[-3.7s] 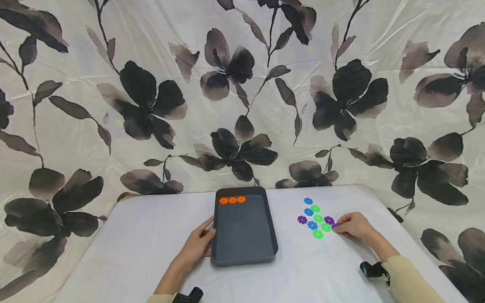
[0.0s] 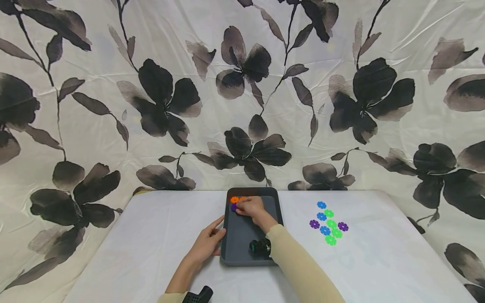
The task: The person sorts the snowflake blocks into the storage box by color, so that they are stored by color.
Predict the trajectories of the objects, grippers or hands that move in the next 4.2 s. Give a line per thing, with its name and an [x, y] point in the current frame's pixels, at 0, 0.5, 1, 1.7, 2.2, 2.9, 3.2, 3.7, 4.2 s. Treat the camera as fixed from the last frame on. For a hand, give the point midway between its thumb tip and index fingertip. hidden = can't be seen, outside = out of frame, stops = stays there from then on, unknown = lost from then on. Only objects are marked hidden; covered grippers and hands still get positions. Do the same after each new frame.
right hand: [230, 203] [230, 204] [230, 204] [231, 204] [231, 204] [243, 190] [263, 189] [310, 197] [334, 211]

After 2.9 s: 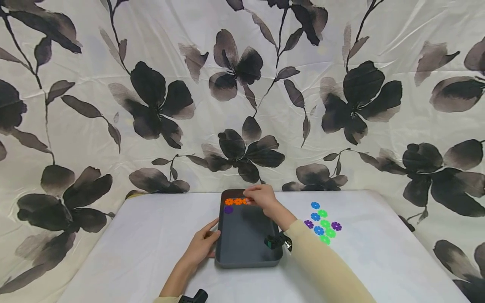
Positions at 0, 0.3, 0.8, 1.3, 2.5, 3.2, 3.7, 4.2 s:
purple snowflake block: [336, 226] [336, 226] [336, 226] [336, 226] [336, 225] [320, 219] [296, 214] [278, 209]
right hand: [238, 192] [257, 190] [303, 198] [328, 211] [328, 224] [313, 213] [290, 209] [271, 204]

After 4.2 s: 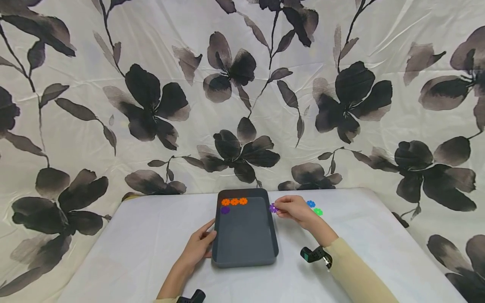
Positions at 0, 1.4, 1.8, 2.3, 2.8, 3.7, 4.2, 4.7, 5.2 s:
purple snowflake block: [274, 208] [234, 203] [233, 206] stops
right hand: [267, 204] [229, 199] [229, 200] [229, 203] [229, 205] [229, 206] [229, 206] [230, 206] [233, 199]

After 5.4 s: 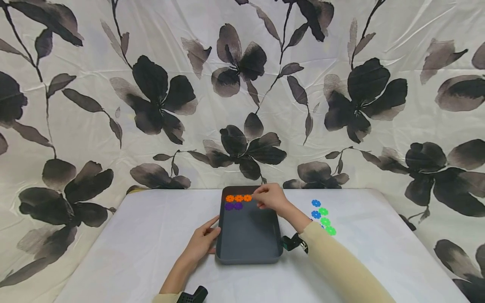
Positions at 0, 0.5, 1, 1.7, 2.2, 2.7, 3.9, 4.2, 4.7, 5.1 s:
purple snowflake block: [309, 222] [309, 222] [309, 222] [309, 222] [308, 221] [307, 221] [283, 207] [277, 204] [265, 199] [258, 198]
right hand: [246, 195] [273, 200] [294, 211] [302, 219] [301, 220] [301, 218] [278, 203] [271, 199] [259, 195] [253, 194]

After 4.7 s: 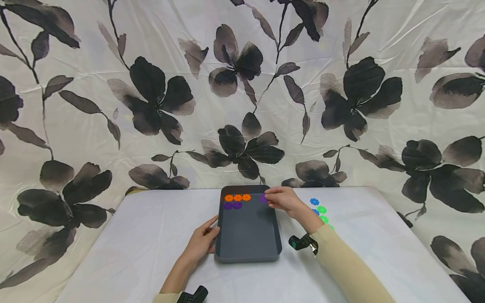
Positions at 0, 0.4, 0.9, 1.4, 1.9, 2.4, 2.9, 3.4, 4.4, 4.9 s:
purple snowflake block: [264, 198] [256, 198] [249, 201] [246, 203] stops
right hand: [258, 194] [251, 193] [243, 195] [241, 197] [240, 200] stops

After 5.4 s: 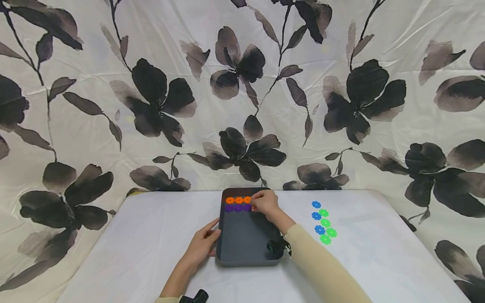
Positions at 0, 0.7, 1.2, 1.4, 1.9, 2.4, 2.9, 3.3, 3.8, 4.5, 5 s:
green snowflake block: [331, 232] [331, 232] [331, 232] [331, 232] [331, 232] [331, 231] [308, 215] [287, 206] [260, 203] [238, 209] [231, 213]
right hand: [244, 200] [282, 209] [316, 222] [321, 226] [323, 229] [324, 228] [301, 209] [280, 201] [254, 198] [232, 204] [226, 207]

